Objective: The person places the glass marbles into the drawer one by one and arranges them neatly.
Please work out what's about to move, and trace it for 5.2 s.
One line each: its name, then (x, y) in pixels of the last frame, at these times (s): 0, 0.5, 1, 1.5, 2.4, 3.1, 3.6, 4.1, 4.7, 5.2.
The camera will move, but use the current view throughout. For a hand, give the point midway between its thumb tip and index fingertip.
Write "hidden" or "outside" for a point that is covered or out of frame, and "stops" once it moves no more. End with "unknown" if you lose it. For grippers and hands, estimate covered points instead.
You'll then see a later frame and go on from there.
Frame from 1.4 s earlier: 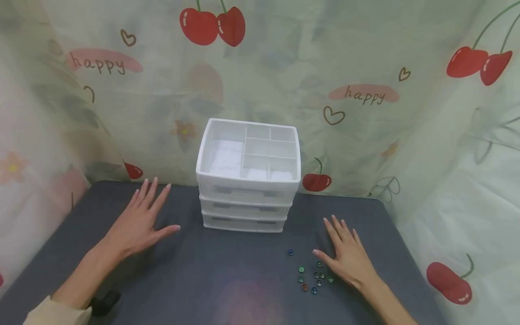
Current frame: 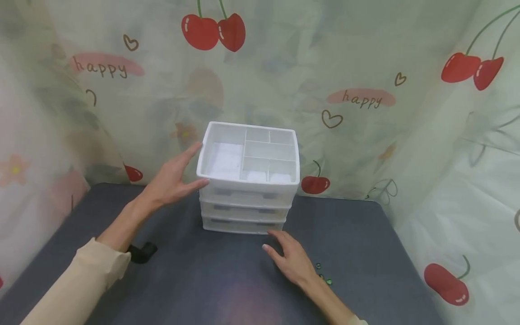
clear plastic drawer: (243, 225) (243, 225) (243, 225) (242, 225) (241, 227) (240, 233) (240, 240) (240, 246) stops
left hand: (207, 162) (212, 160) (218, 154) unknown
right hand: (266, 235) (259, 228) (251, 228) (247, 225) (247, 225) (244, 234) (247, 243) (247, 254) (245, 257) (245, 262)

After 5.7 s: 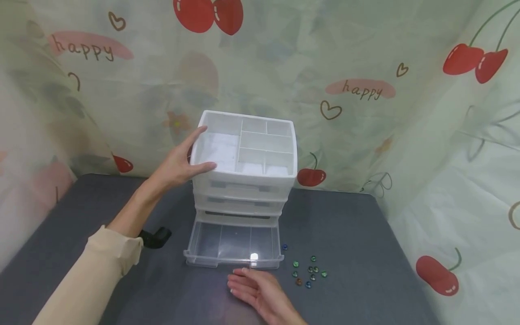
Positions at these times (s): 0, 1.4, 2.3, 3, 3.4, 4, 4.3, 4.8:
green glass marble: (323, 274) (323, 274) (323, 274) (324, 272) (326, 269) (321, 261) (315, 252) (303, 235)
right hand: (240, 265) (300, 265) (323, 265) (320, 267) (322, 264) (317, 258) (311, 249) (300, 233)

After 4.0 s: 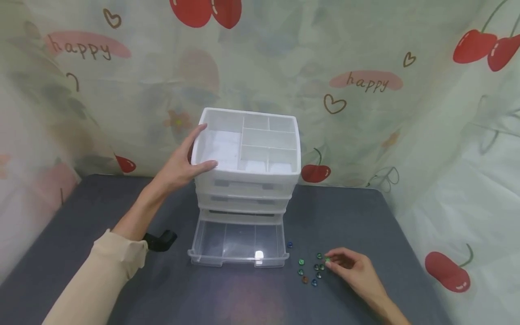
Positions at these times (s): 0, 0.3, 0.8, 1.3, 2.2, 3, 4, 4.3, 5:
green glass marble: (327, 259) (320, 251) (308, 234) (287, 232) (254, 223) (244, 220) (231, 220) (227, 224) (228, 230)
right hand: (323, 256) (316, 247) (305, 231) (284, 229) (253, 221) (243, 220) (232, 220) (229, 221) (229, 227)

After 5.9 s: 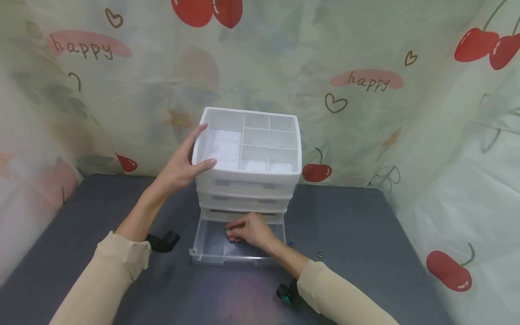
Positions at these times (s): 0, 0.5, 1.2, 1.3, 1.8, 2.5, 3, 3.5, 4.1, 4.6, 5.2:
green glass marble: (227, 232) (222, 251) hidden hidden hidden hidden hidden hidden hidden hidden hidden
right hand: (229, 229) (230, 229) (236, 220) (238, 219) (251, 217) (278, 221) (295, 226) (309, 230) (318, 241) (320, 247) (317, 250)

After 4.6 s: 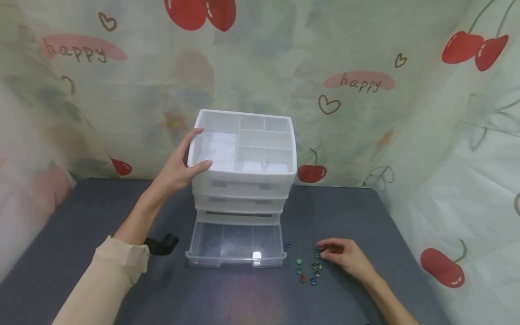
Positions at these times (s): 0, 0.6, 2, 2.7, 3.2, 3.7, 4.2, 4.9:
dark green glass marble: (317, 255) (316, 255) (312, 242) (305, 236) (294, 232) (283, 228) (273, 227) (265, 225)
right hand: (317, 247) (314, 250) (309, 238) (301, 233) (292, 230) (280, 226) (272, 227) (265, 223)

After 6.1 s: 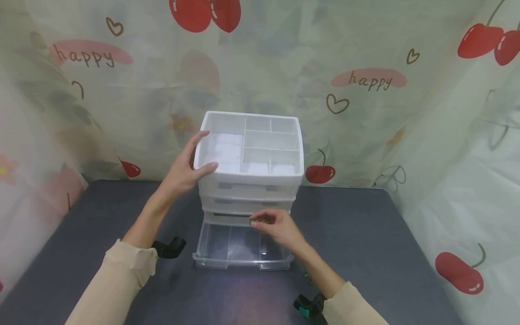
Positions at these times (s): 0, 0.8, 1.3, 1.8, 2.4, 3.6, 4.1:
dark green glass marble: (252, 221) (240, 225) (234, 230) (233, 232) (234, 235) (242, 255) hidden
right hand: (251, 221) (240, 223) (235, 228) (234, 230) (234, 231) (234, 233) (240, 230)

